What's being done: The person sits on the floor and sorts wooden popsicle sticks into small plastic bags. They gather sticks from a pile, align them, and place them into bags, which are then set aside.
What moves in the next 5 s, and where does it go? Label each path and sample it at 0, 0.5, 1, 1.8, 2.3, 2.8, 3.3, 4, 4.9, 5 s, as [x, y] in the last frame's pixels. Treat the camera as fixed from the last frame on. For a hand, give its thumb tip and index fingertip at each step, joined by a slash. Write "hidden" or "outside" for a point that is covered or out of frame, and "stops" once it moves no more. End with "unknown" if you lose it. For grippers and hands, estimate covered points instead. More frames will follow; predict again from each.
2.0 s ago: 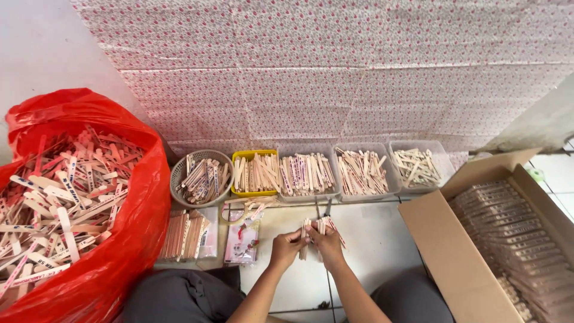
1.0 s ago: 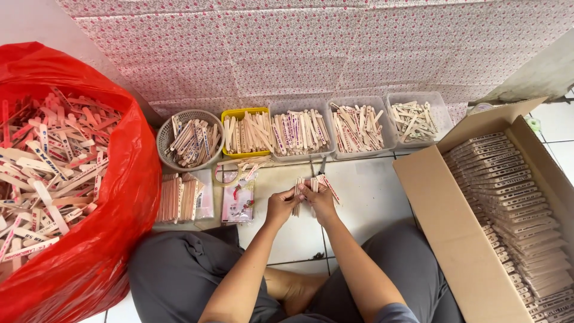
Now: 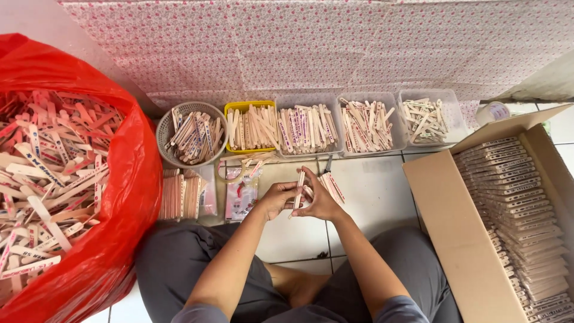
bundle of wooden popsicle sticks: [299, 190] [291, 200] [278, 195] [289, 194] [294, 195] [294, 197] [293, 199] [291, 202] [278, 195] [279, 196]
left hand: [303, 189]/[305, 184] [296, 188]/[298, 187] [278, 184]/[283, 182] [290, 188]/[291, 179] [300, 192]/[299, 179] [297, 194]/[296, 184] [300, 195]/[297, 186] [297, 194]/[297, 191] [282, 182]/[284, 188] [282, 182]/[284, 188]
right hand: [289, 218]/[301, 166] [281, 226]/[290, 172] [302, 184]/[299, 180] [288, 180]/[292, 172] [293, 186]/[295, 177] [296, 189]/[297, 182] [293, 191]/[301, 171] [282, 233]/[290, 175] [326, 186]/[330, 182] [328, 186]/[332, 183]

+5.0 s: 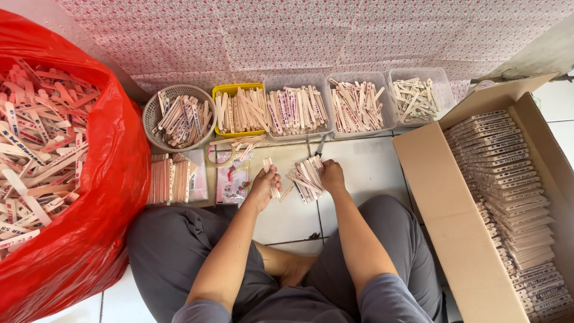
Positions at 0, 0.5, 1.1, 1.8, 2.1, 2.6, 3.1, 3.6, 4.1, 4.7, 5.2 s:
left hand: [274, 164]/[276, 170] [274, 164]/[276, 169] [276, 167]/[279, 167] [279, 164]/[277, 168] [276, 166]/[276, 166] [280, 164]/[278, 165] [280, 160]/[280, 158] [267, 159]/[268, 160] [284, 164]/[285, 165] [286, 166]/[282, 161] [278, 163]/[274, 161]
right hand: [321, 169]/[325, 166] [324, 165]/[324, 162] [282, 170]/[281, 166] [287, 172]/[285, 160] [283, 177]/[276, 161] [283, 173]/[282, 169] [273, 181]/[279, 163] [276, 180]/[278, 180] [296, 163]/[292, 156] [289, 169]/[288, 158] [297, 170]/[294, 161]

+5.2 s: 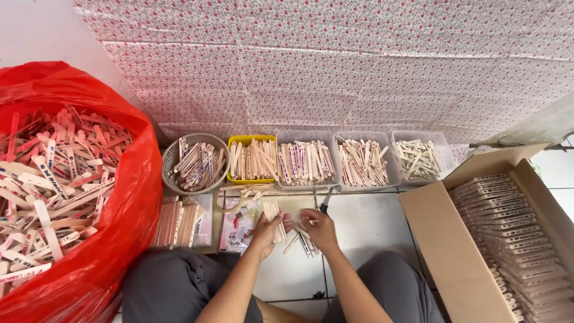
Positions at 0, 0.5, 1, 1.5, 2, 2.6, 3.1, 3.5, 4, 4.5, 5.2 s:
bundle of wooden popsicle sticks: [274, 221] [271, 222] [284, 219] [285, 221] [286, 216] [284, 219] [283, 221] [282, 222] [278, 221] [282, 223] [288, 232]
left hand: [284, 212]/[280, 210] [277, 210]/[277, 210] [291, 209]/[289, 208] [293, 211]/[291, 213] [292, 211]/[289, 209] [291, 212]/[286, 209] [290, 211]/[287, 209] [287, 213]/[284, 210] [285, 213]/[283, 211] [291, 213]/[289, 209] [297, 223]/[298, 224]
right hand: [302, 221]/[300, 212] [315, 226]/[323, 221] [310, 211]/[306, 209] [293, 218]/[294, 212] [299, 216]/[296, 213] [295, 220]/[295, 220] [291, 221]/[293, 213] [292, 219]/[294, 211] [286, 224]/[286, 225] [320, 231]/[332, 210] [282, 262]/[293, 203]

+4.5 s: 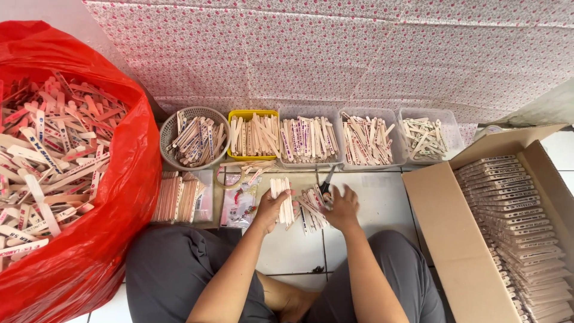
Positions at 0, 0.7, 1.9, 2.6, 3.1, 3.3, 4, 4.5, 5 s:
bundle of wooden popsicle sticks: [283, 199] [289, 209] [280, 197] [290, 200] [297, 198] [299, 198] [306, 190] [322, 184] [322, 186]
left hand: [292, 190]/[290, 186] [297, 200]/[299, 201] [277, 185]/[281, 181] [273, 184]/[274, 182] [281, 182]/[281, 179] [285, 181]/[287, 179] [268, 165]/[280, 177] [247, 204]/[245, 202] [228, 176]/[230, 187]
right hand: [320, 208]/[333, 188] [282, 238]/[294, 180] [294, 193]/[292, 199] [307, 191]/[307, 187] [309, 186]/[310, 184] [311, 185]/[310, 192] [330, 185]/[321, 190] [346, 182]/[337, 187] [345, 184]/[336, 188]

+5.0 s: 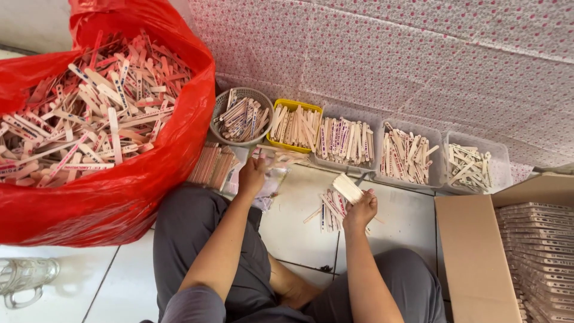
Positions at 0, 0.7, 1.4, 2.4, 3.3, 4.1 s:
bundle of wooden popsicle sticks: [349, 189] [323, 198] [329, 193] [316, 190] [289, 184] [287, 189]
small clear plastic bag: [263, 165] [298, 178] [288, 190] [305, 182] [291, 187] [287, 189]
left hand: [262, 158]/[262, 169] [308, 182]/[303, 179] [306, 177]/[305, 184] [321, 188]/[317, 178] [301, 179]/[300, 179] [297, 180]/[294, 182]
right hand: [373, 192]/[363, 194] [348, 188]/[338, 193] [359, 190]/[351, 193] [347, 193]/[335, 194] [299, 212]/[301, 192] [345, 203]/[346, 198]

